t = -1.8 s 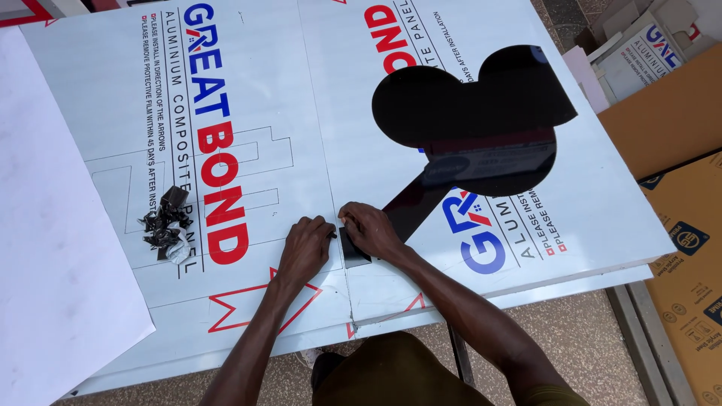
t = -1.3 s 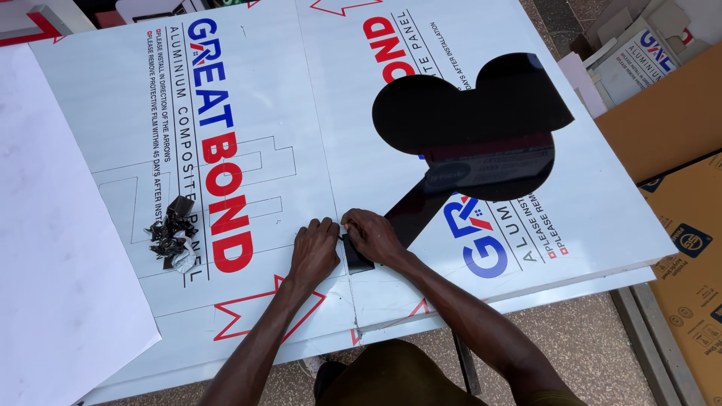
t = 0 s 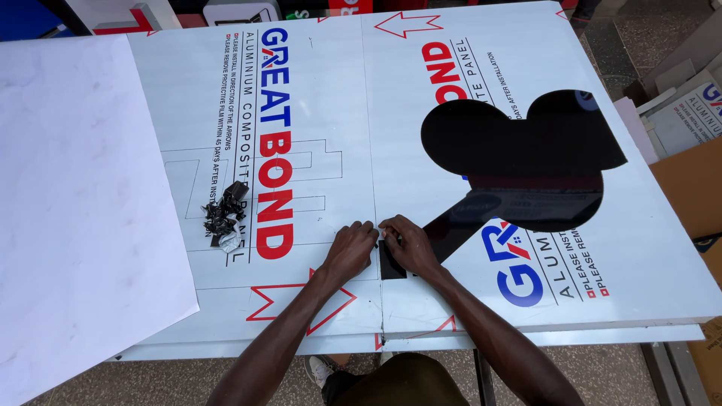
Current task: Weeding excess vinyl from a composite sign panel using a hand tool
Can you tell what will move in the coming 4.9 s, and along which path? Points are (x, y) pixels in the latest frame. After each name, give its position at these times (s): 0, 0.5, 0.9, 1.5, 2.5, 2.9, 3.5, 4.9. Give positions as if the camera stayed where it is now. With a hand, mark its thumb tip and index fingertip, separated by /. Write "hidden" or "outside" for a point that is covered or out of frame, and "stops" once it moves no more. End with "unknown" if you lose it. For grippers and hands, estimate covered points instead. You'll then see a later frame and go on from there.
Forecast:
left hand: (365, 246)/(373, 240) (370, 249)/(374, 242) (376, 250)/(378, 239) (366, 245)/(364, 248) (360, 243)/(366, 243) (356, 246)/(363, 245) (344, 246)/(355, 246) (345, 254)/(347, 257)
right hand: (385, 230)/(379, 227) (383, 236)/(377, 232) (384, 234)/(376, 230) (385, 228)/(381, 228) (383, 226)/(379, 225) (365, 247)/(370, 243) (362, 248)/(362, 253) (358, 238)/(359, 236)

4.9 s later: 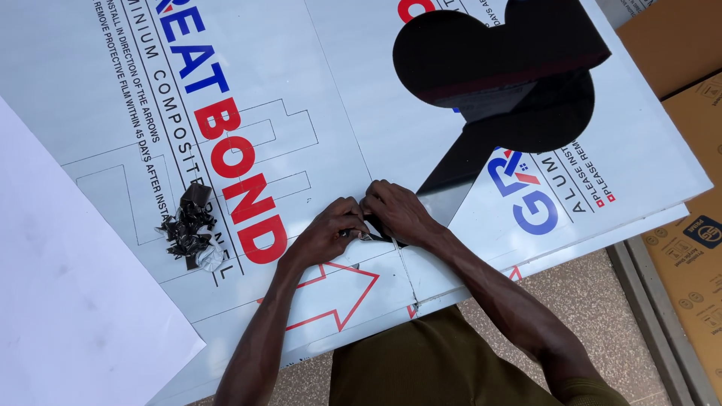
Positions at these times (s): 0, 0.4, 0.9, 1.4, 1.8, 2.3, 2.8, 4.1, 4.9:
long strip of vinyl film: (370, 231) (374, 232) (352, 234) (341, 237) (340, 238) (336, 234) (325, 235) (327, 227) (328, 244)
left hand: (363, 234)/(366, 237) (366, 226)/(366, 233) (357, 224)/(360, 227) (335, 237)/(346, 230) (332, 234)/(336, 245) (331, 229)/(338, 224) (320, 227)/(326, 223) stops
right hand: (368, 210)/(369, 209) (378, 245)/(382, 227) (363, 232)/(359, 238) (337, 219)/(339, 232) (344, 220)/(339, 229) (343, 237)/(337, 232) (332, 261)/(347, 257) (325, 240)/(323, 218) (321, 239)/(317, 238)

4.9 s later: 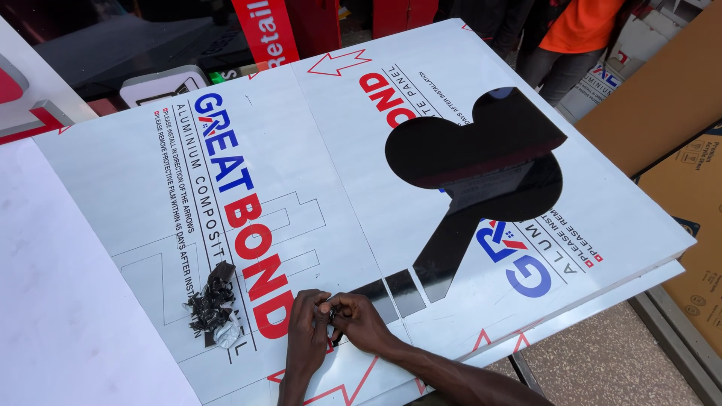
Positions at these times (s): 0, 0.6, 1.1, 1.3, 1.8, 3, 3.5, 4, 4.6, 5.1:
crumpled wad of black and white vinyl scraps: (214, 307) (214, 307) (214, 307) (214, 307) (214, 307) (153, 396) (216, 333) (246, 324) (196, 394) outside
large white sheet: (70, 299) (70, 299) (70, 299) (70, 299) (70, 299) outside (11, 349) (38, 298) (5, 306) (5, 306)
long strip of vinyl film: (329, 318) (324, 321) (274, 326) (222, 336) (263, 351) (201, 385) (193, 384) (215, 370) outside outside
left hand: (325, 304)/(329, 296) (311, 314)/(311, 296) (259, 366)/(257, 342) (170, 379)/(172, 347) (273, 374)/(261, 356) outside outside outside (188, 400)/(160, 370) outside
right hand: (323, 313)/(320, 313) (329, 314)/(321, 310) (293, 310)/(290, 301) (301, 308)/(293, 305) (268, 357)/(252, 342) (173, 405)/outside (232, 347)/(202, 335) (240, 380)/(227, 346) (203, 404)/(195, 400) outside

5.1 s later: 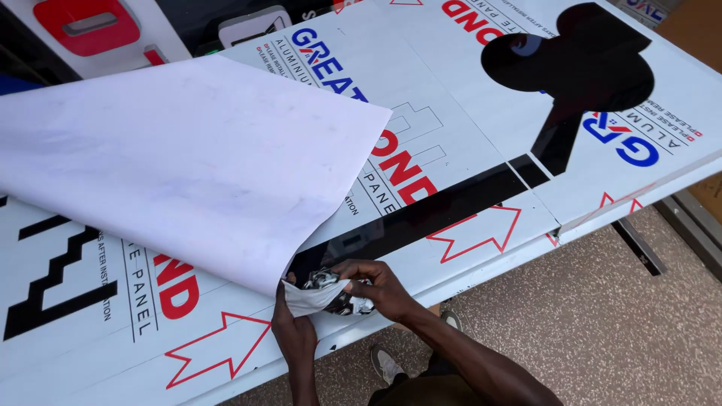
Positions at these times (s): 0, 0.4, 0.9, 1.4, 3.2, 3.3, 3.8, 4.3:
crumpled wad of black and white vinyl scraps: (338, 291) (308, 324) (291, 326) (273, 295) outside outside outside (0, 390)
long strip of vinyl film: (310, 297) (270, 349) (256, 331) (154, 355) outside outside outside outside
left hand: (295, 314)/(287, 275) (248, 360)/(262, 330) (270, 365)/(224, 363) (203, 350)/(199, 349) outside outside outside outside
right hand: (344, 286)/(341, 281) (320, 341)/(290, 303) (276, 335)/(254, 323) (255, 321)/(245, 308) outside outside outside outside

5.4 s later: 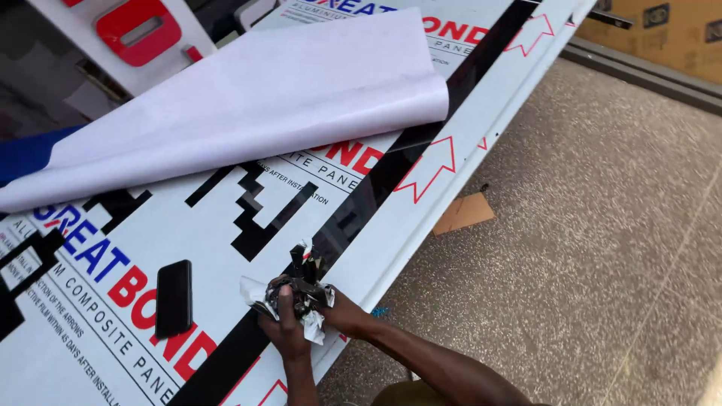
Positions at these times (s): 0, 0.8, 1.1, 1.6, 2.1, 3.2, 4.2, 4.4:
crumpled wad of black and white vinyl scraps: (296, 300) (464, 166) (446, 110) (451, 66) (517, 26) hidden hidden hidden
large white sheet: (271, 101) (271, 101) (271, 101) (271, 101) (271, 101) (328, 97) (401, 11) (401, 11)
left hand: (283, 287)/(273, 289) (451, 156)/(459, 147) (446, 99)/(435, 93) (423, 53)/(423, 53) (495, 13)/(486, 15) (390, 122)/(369, 130) (466, 12)/(467, 12) (467, 17)/(469, 14)
right hand: (298, 305)/(290, 285) (465, 155)/(458, 154) (445, 101)/(444, 109) (474, 33)/(445, 40) (504, 20)/(497, 25) outside/(488, 2) outside outside

